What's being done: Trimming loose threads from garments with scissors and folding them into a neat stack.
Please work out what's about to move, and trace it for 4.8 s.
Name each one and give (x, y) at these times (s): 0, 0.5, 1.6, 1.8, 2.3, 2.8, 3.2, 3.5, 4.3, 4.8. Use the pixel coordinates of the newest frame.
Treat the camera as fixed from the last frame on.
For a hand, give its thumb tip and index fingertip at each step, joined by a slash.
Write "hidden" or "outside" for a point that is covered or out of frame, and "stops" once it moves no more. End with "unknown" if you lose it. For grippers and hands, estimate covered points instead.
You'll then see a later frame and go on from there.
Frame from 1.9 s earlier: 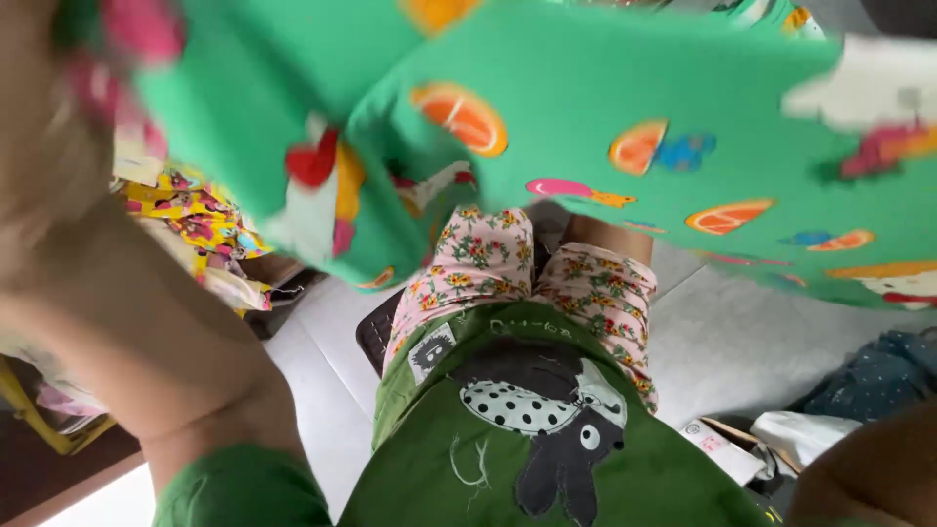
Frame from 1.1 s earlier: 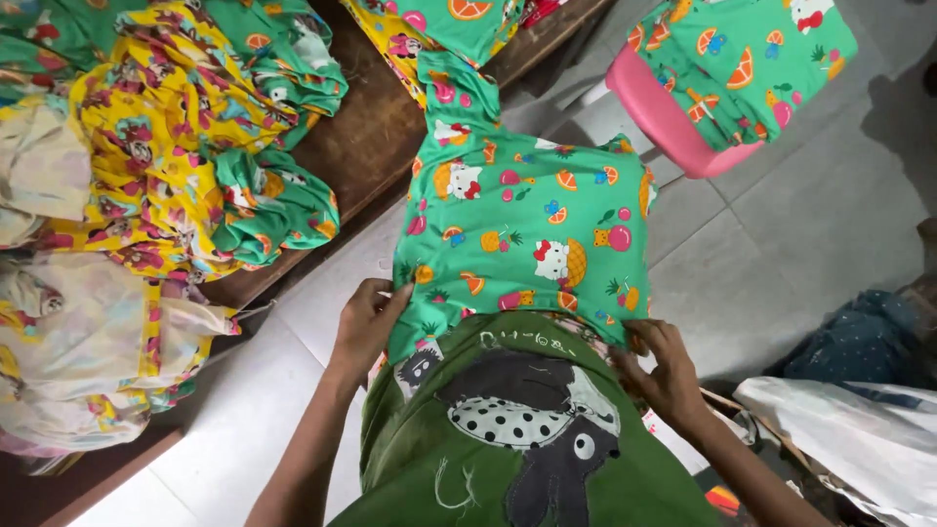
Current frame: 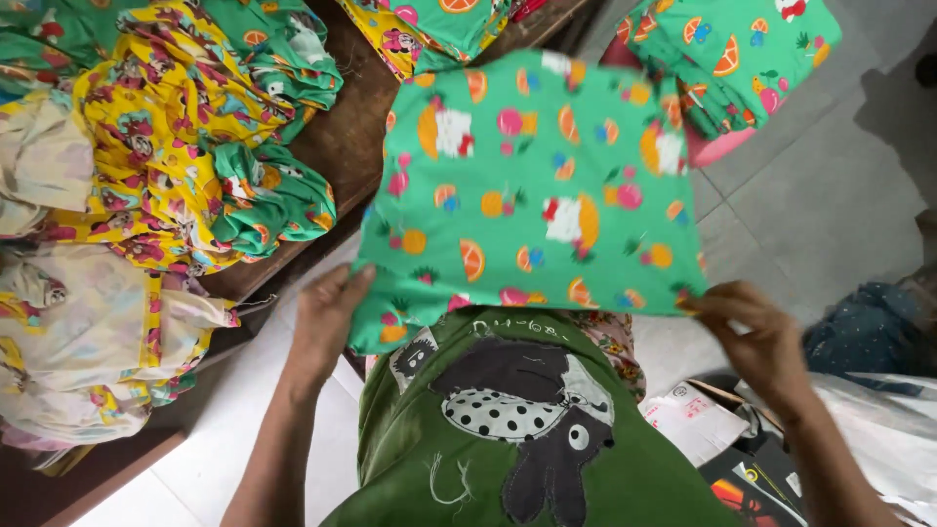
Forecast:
green fruit-print shirt: (530, 198) (527, 226) (511, 215) (524, 204) (504, 210) (535, 221) stops
green fruit-print shorts: (454, 23) (454, 23) (454, 23) (454, 23) (454, 23) outside outside outside (559, 198) (548, 196)
dark blue thread snips: hidden (421, 92) (407, 109) (405, 111) (351, 107) stops
left hand: (372, 273)/(365, 290) (507, 224)/(509, 192) (440, 140)/(442, 131) (440, 156)/(433, 139) (424, 105)/(421, 104) outside/(411, 9) outside outside (480, 196)/(471, 166) (463, 197)/(452, 150)
right hand: (696, 317)/(685, 303) (577, 214)/(585, 180) (422, 109)/(418, 98) (385, 73)/(387, 70) (385, 58)/(393, 39) (515, 179)/(508, 175) (515, 158)/(500, 161) (538, 99)/(502, 101) (672, 195)/(646, 181) (614, 214)/(649, 193)

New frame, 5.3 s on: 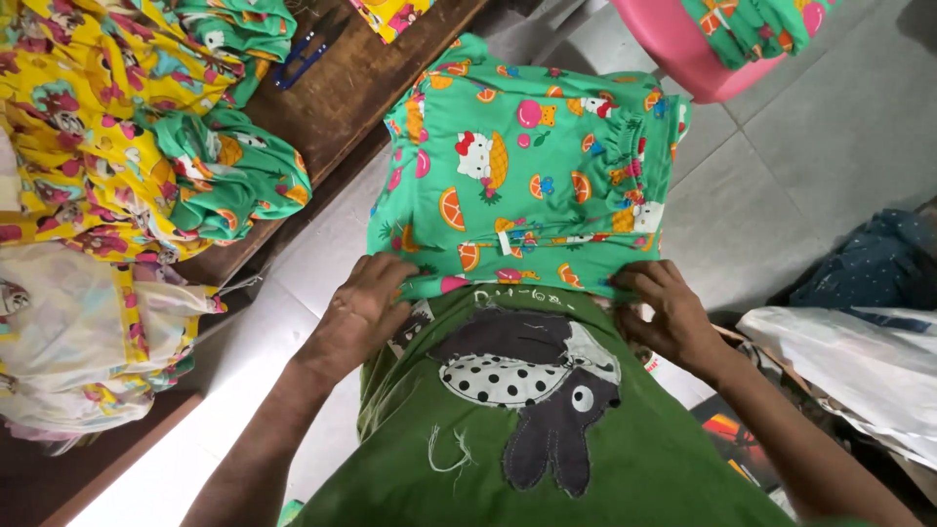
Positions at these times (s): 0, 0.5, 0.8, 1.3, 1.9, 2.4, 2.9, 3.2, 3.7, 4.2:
green fruit-print shirt: (520, 263) (529, 178) (525, 191) (518, 230) (527, 208) (527, 195) (524, 199) (508, 187) (513, 195) (512, 197)
green fruit-print shorts: (527, 176) (527, 176) (539, 132) (532, 164) (521, 167) (525, 168) (499, 209) (483, 232) stops
left hand: (408, 308)/(421, 275) (386, 145)/(391, 137) (388, 179)/(387, 181) (368, 207)/(369, 193) (364, 165)/(363, 149) (387, 198)/(383, 211) (366, 247)/(363, 268) (389, 188)/(369, 174) (360, 166)/(349, 166) (371, 158)/(358, 147)
right hand: (620, 311)/(610, 288) (705, 174)/(686, 177) (676, 213)/(685, 195) (683, 235)/(682, 241) (710, 242)/(716, 235) (661, 205)/(651, 216) (656, 237)/(667, 248) (580, 191)/(580, 185) (390, 199)/(410, 171) (423, 193)/(446, 172)

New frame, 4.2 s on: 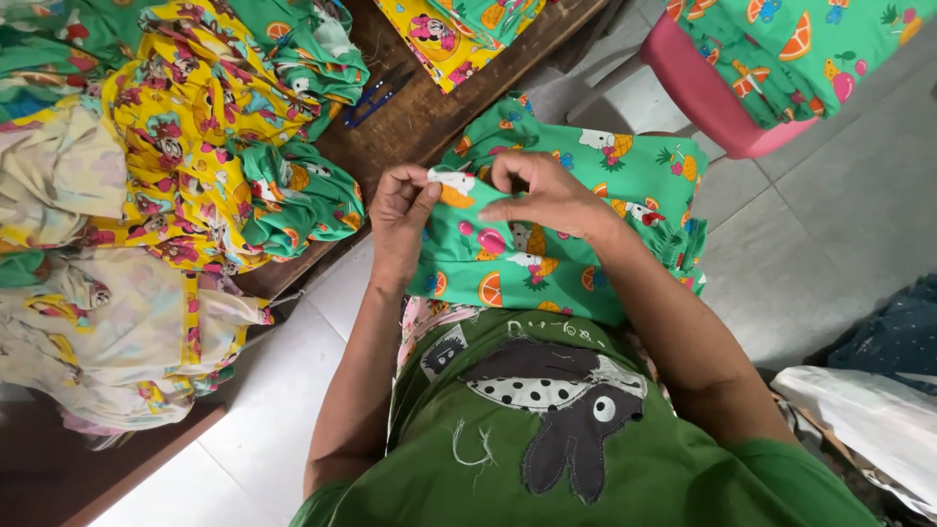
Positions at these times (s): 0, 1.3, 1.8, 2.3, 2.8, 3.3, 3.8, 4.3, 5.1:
green fruit-print shirt: (556, 227) (570, 217) (569, 204) (564, 232) (538, 257) (566, 258) (526, 272) (442, 282) (465, 239)
left hand: (437, 182)/(427, 173) (522, 160)/(502, 107) (460, 62)/(459, 74) (413, 142)/(425, 150) (418, 190)/(421, 197) (418, 182)/(413, 164) (565, 295)/(574, 248) (335, 275)/(447, 250) (400, 254)/(390, 240)
right hand: (482, 215)/(504, 198) (588, 157)/(607, 129) (670, 165)/(690, 153) (750, 244)/(751, 236) (687, 234)/(663, 240) (702, 261)/(697, 249) (631, 250)/(642, 220) (425, 251)/(429, 220) (500, 233)/(503, 207)

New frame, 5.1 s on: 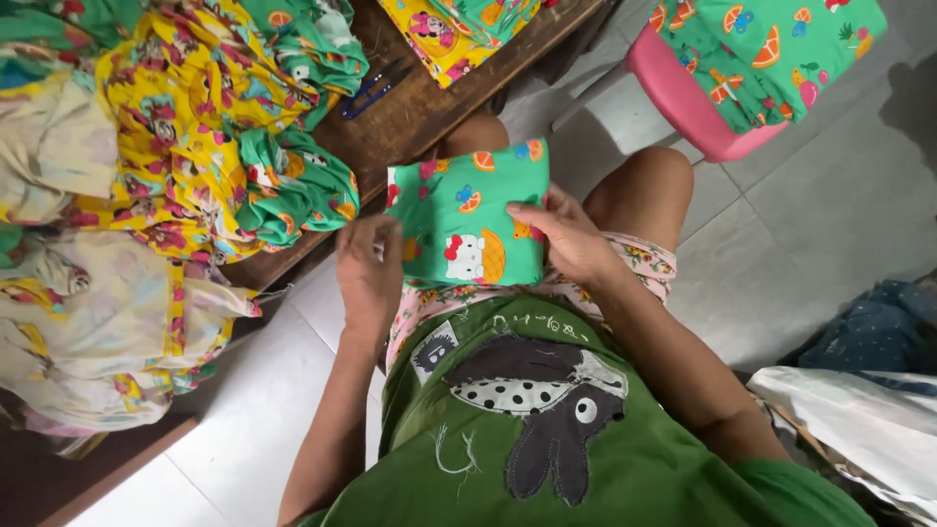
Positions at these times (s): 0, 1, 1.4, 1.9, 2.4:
green fruit-print shirt: (468, 217) (548, 171) (802, 7) outside outside
left hand: (403, 231)/(393, 218) (459, 146)/(527, 139) (497, 146)/(559, 148) (559, 141)/(604, 143) (572, 147)/(611, 148)
right hand: (505, 208)/(506, 185) (582, 198)/(577, 183) (882, 4)/outside (926, 10)/outside (909, 30)/(933, 29)

